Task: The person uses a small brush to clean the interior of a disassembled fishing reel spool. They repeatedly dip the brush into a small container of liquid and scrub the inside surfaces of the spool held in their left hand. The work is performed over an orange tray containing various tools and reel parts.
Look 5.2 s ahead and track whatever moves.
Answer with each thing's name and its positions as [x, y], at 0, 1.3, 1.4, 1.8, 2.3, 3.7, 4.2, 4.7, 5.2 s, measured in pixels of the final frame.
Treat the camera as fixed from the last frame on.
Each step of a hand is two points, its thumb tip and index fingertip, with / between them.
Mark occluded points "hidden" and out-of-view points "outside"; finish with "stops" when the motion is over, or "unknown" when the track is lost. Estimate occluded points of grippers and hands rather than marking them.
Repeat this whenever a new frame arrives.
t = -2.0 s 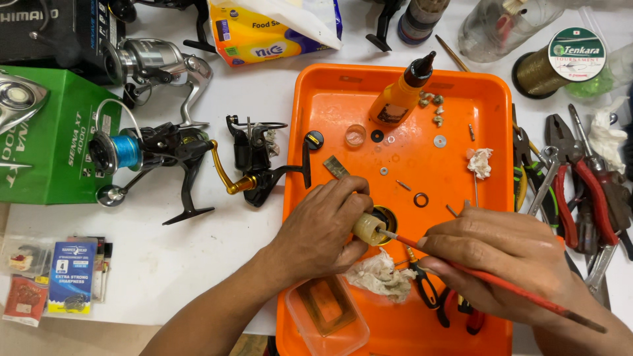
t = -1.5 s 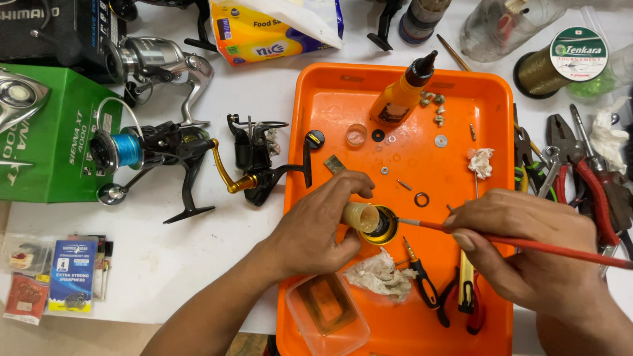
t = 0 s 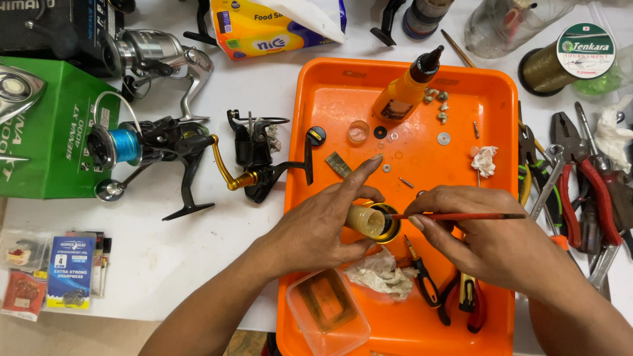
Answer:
thin red-handled brush: [457, 217] [438, 230] [437, 226] [434, 223] [426, 234] [439, 228] [439, 241] [436, 235] [423, 250]
right hand: [418, 224]/[411, 214] [399, 229]/[404, 218] [400, 227]/[413, 221] [399, 227]/[410, 220] [396, 233]/[399, 224] [404, 232]/[405, 222] [403, 238]/[402, 227] [399, 236]/[399, 229] [401, 246]/[391, 236]

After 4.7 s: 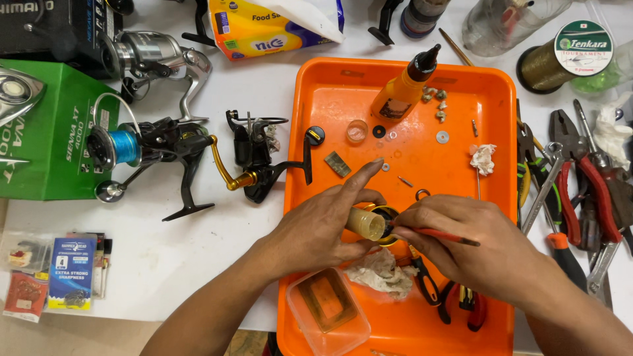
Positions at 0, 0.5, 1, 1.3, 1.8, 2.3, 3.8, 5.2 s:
thin red-handled brush: [435, 233] [423, 248] [449, 212] [425, 241] [450, 245] [444, 240] [444, 188] [440, 224]
right hand: [398, 234]/[398, 228] [400, 244]/[390, 235] [410, 224]/[402, 224] [395, 242]/[399, 232] [410, 246]/[399, 239] [412, 242]/[408, 236] [408, 206]/[406, 226] [403, 234]/[397, 225]

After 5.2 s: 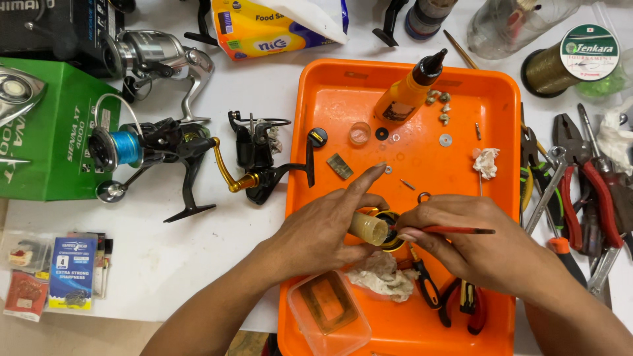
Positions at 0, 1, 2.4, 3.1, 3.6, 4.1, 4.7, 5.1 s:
thin red-handled brush: [443, 229] [435, 248] [436, 248] [437, 241] [443, 216] [439, 234] [452, 246] [451, 245]
right hand: [406, 239]/[399, 230] [402, 248]/[395, 240] [405, 246]/[414, 242] [406, 241]/[411, 236] [404, 230]/[399, 226] [407, 237]/[405, 227] [417, 244]/[410, 238] [419, 245]/[411, 238]

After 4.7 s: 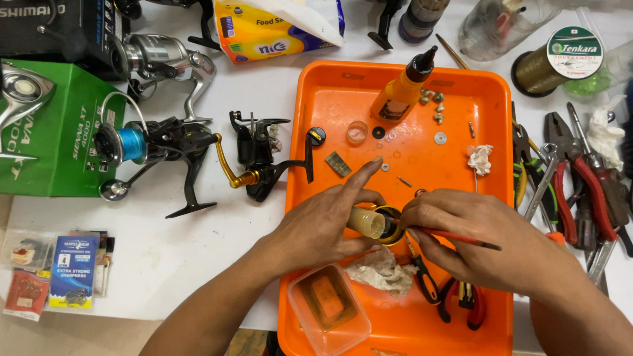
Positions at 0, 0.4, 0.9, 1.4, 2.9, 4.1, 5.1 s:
thin red-handled brush: [447, 235] [447, 235] [447, 226] [425, 204] [427, 214] [445, 219] [442, 222]
right hand: [413, 234]/[407, 228] [415, 235]/[407, 229] [412, 232]/[410, 222] [391, 225]/[396, 219] [398, 224]/[401, 223] [412, 234]/[411, 228] [406, 233]/[399, 223]

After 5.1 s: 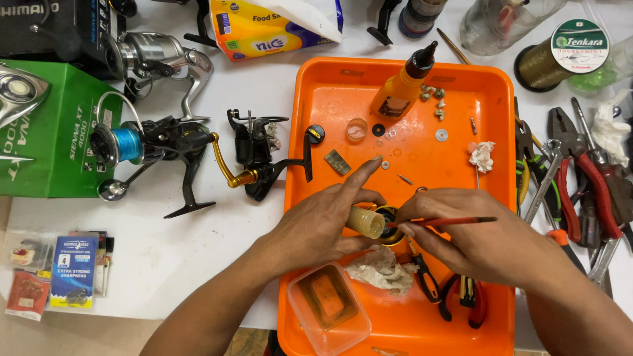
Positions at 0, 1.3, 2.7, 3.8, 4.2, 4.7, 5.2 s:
right hand: [405, 232]/[399, 222] [419, 228]/[418, 220] [405, 235]/[401, 225] [409, 232]/[399, 222] [406, 231]/[410, 224] [409, 221]/[411, 213] [403, 231]/[400, 220]

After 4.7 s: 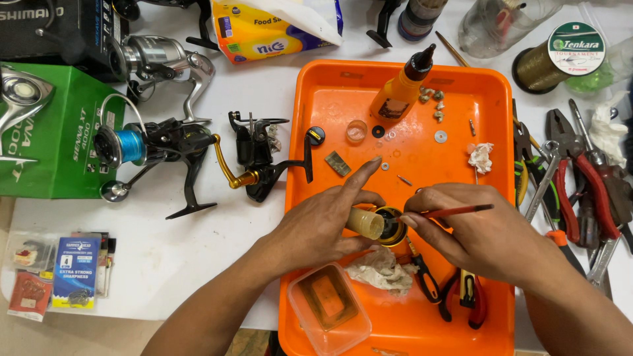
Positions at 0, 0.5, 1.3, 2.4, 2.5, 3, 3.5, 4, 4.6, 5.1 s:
thin red-handled brush: [441, 213] [440, 226] [438, 239] [531, 212] [489, 216] [438, 222] [425, 211] [433, 208] [437, 210] [425, 222]
small translucent yellowish grease container: [365, 223] [365, 223] [365, 224] [336, 197] [343, 203] [359, 218] stops
left hand: [376, 247]/[381, 159] [374, 246]/[382, 160] [375, 249]/[381, 161] [368, 206]/[369, 161] [371, 215]/[376, 166] [362, 236]/[386, 172] stops
right hand: [408, 222]/[410, 213] [403, 231]/[400, 220] [404, 237]/[401, 230] [473, 216]/[462, 204] [446, 222]/[443, 214] [409, 230]/[415, 220] [396, 226]/[400, 220] [400, 219]/[403, 213] [399, 221]/[414, 212] [393, 229]/[409, 222]

